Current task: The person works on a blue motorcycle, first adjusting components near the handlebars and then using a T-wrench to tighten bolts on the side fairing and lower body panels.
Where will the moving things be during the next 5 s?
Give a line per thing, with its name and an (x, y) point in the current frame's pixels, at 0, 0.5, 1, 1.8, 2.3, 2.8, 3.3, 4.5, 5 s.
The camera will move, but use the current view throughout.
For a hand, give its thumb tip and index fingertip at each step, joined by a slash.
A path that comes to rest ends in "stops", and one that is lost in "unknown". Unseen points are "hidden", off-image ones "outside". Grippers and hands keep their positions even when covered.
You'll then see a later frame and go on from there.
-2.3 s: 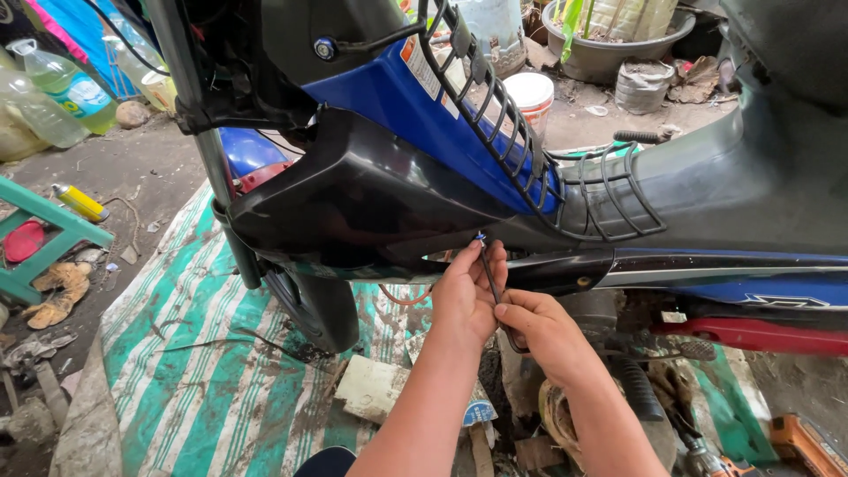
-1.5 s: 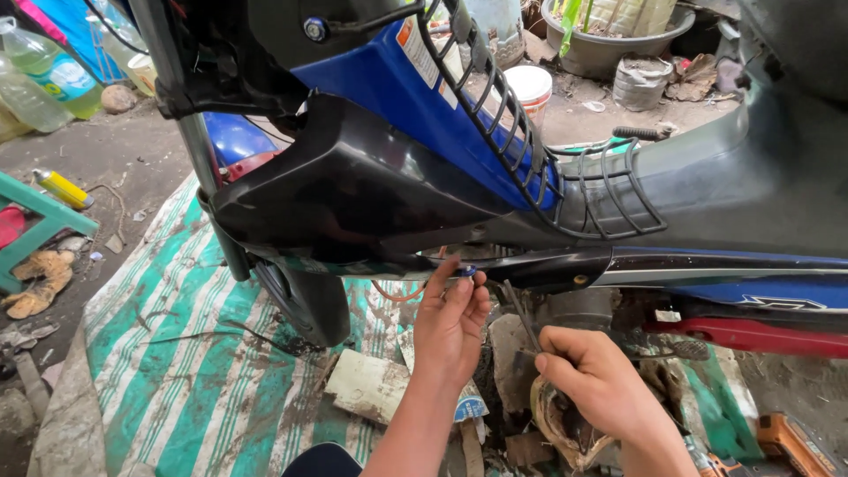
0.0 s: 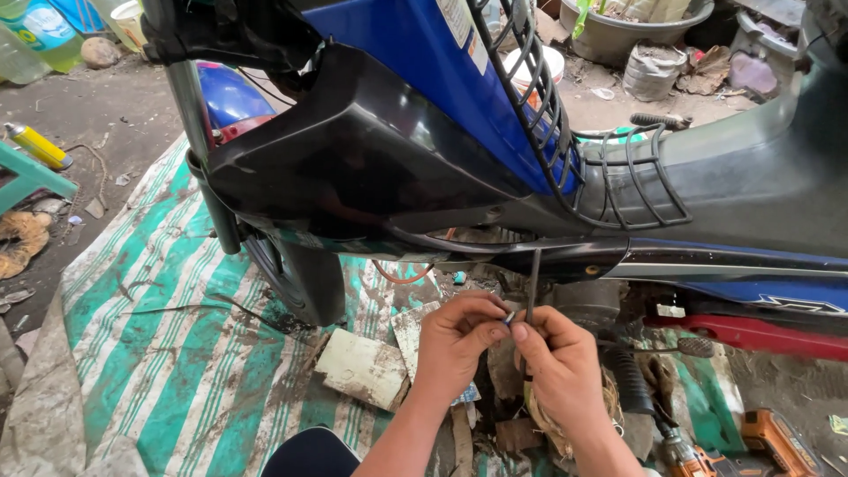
black L-shaped hex key: (531, 302) (526, 298) (479, 354) (473, 348) (493, 303) (494, 287) (476, 280) stops
blue-headed bolt: (510, 317) (502, 325) (461, 281) (466, 290) (487, 244) (493, 221) (490, 220) (490, 210) (490, 210)
left hand: (507, 327)/(502, 317) (501, 334)/(507, 314) (455, 292)/(459, 277) (463, 298)/(466, 287) (488, 256)/(485, 246) (494, 250)/(486, 219) (486, 249)/(516, 275) (485, 241)/(500, 249) (483, 238)/(506, 248)
right hand: (516, 325)/(511, 330) (514, 317)/(511, 332) (475, 373)/(511, 395) (467, 359)/(506, 379) (484, 310)/(500, 334) (490, 278)/(476, 298) (475, 271)/(474, 299) (480, 262)/(479, 273) (475, 264)/(475, 276)

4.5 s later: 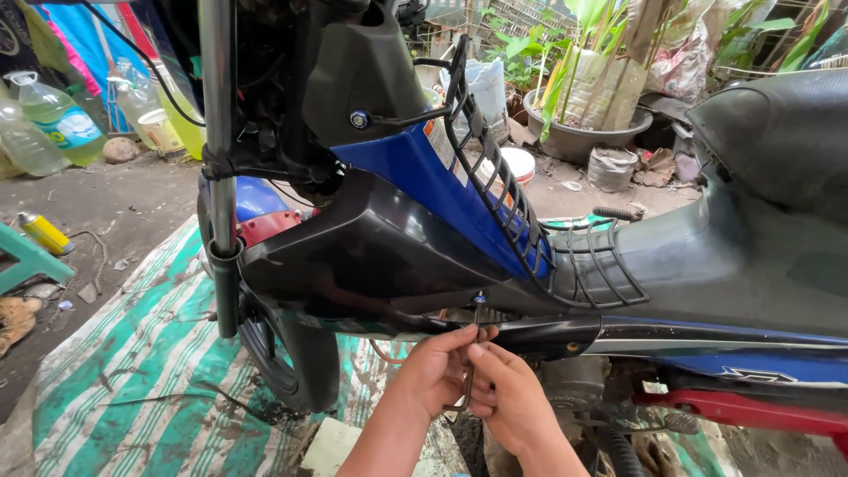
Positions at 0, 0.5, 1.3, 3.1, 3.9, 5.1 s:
black L-shaped hex key: (472, 358) (468, 360) (466, 352) (481, 358) stops
right hand: (473, 347)/(472, 358) (468, 349)/(468, 361) (464, 351)/(476, 373) (474, 410)/(464, 420) (457, 438)/(495, 419) (485, 409)/(495, 442)

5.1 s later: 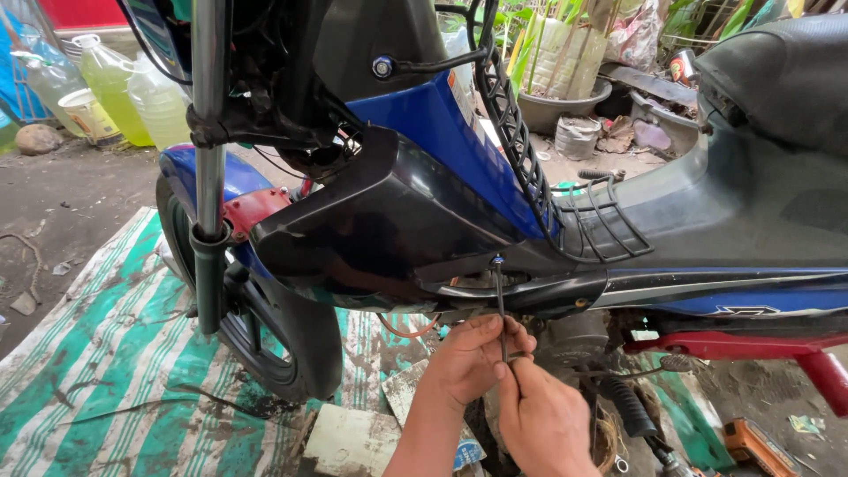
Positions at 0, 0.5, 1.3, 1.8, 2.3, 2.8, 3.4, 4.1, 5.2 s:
right hand: (505, 368)/(518, 398) (496, 379)/(508, 359) (498, 376)/(513, 385) (519, 350)/(498, 356) (513, 353)/(513, 375) (497, 370)/(512, 390) (510, 368)/(500, 379) (496, 369)/(499, 382) (511, 341)/(500, 375)

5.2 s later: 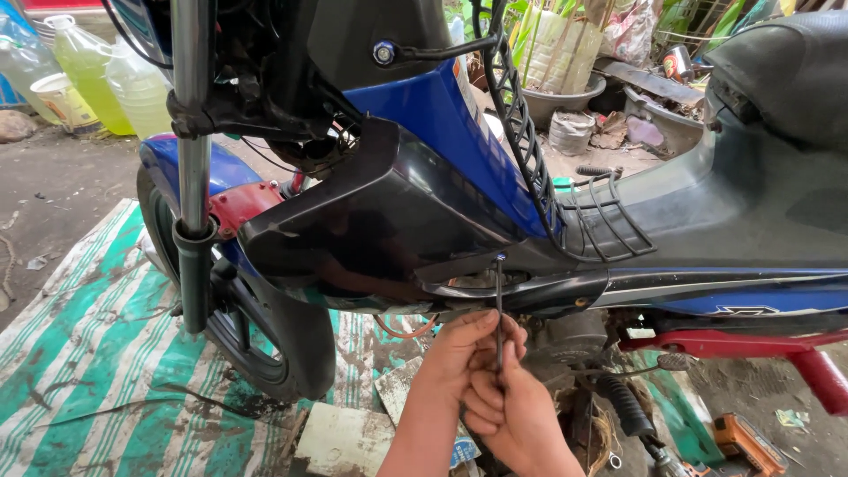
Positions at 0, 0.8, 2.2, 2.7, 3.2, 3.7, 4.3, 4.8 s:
right hand: (509, 342)/(498, 377) (509, 353)/(497, 375) (489, 343)/(490, 381) (509, 334)/(488, 320) unknown

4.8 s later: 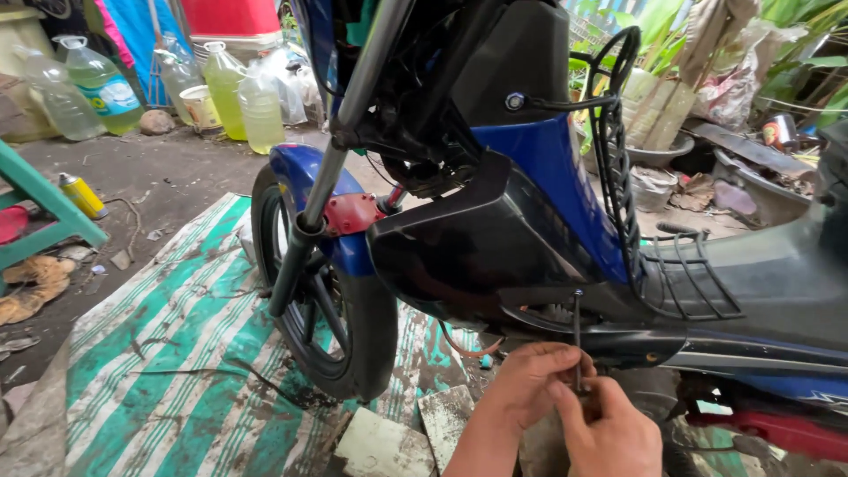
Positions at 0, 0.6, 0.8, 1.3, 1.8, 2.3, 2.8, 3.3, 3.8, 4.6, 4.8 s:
black L-shaped hex key: (578, 344) (572, 346) (569, 345) (595, 398) (597, 337) (584, 317) (597, 322) (600, 323) (589, 332) (573, 337) (568, 336)
left hand: (579, 353)/(586, 367) (572, 346)/(591, 365) (571, 344)/(587, 362) (570, 357)/(574, 362) (611, 367)/(611, 372) (577, 315)/(591, 318) (573, 310)/(584, 317) (572, 310)/(581, 314) (567, 313)/(578, 317) (562, 315)/(565, 324) (578, 344)/(573, 352)
right hand: (562, 386)/(578, 401) (595, 388)/(587, 378) (584, 387)/(577, 398) (627, 411)/(622, 423) (613, 357)/(609, 358) (608, 329)/(606, 330) (605, 326)/(631, 328) (621, 329)/(649, 339) (600, 343)/(611, 358) (571, 352)/(585, 364) (572, 365)/(578, 380)

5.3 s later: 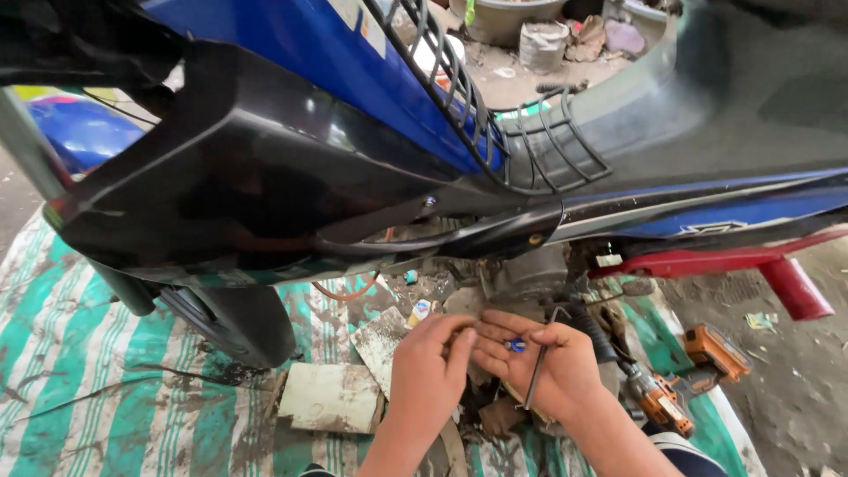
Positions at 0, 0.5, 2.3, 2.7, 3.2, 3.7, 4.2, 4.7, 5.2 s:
black L-shaped hex key: (541, 358) (543, 372) outside hidden hidden hidden hidden hidden hidden
left hand: (470, 330)/(475, 322) (510, 364)/(511, 345) outside unknown
right hand: (527, 331)/(487, 314) (531, 343)/(482, 312) outside unknown

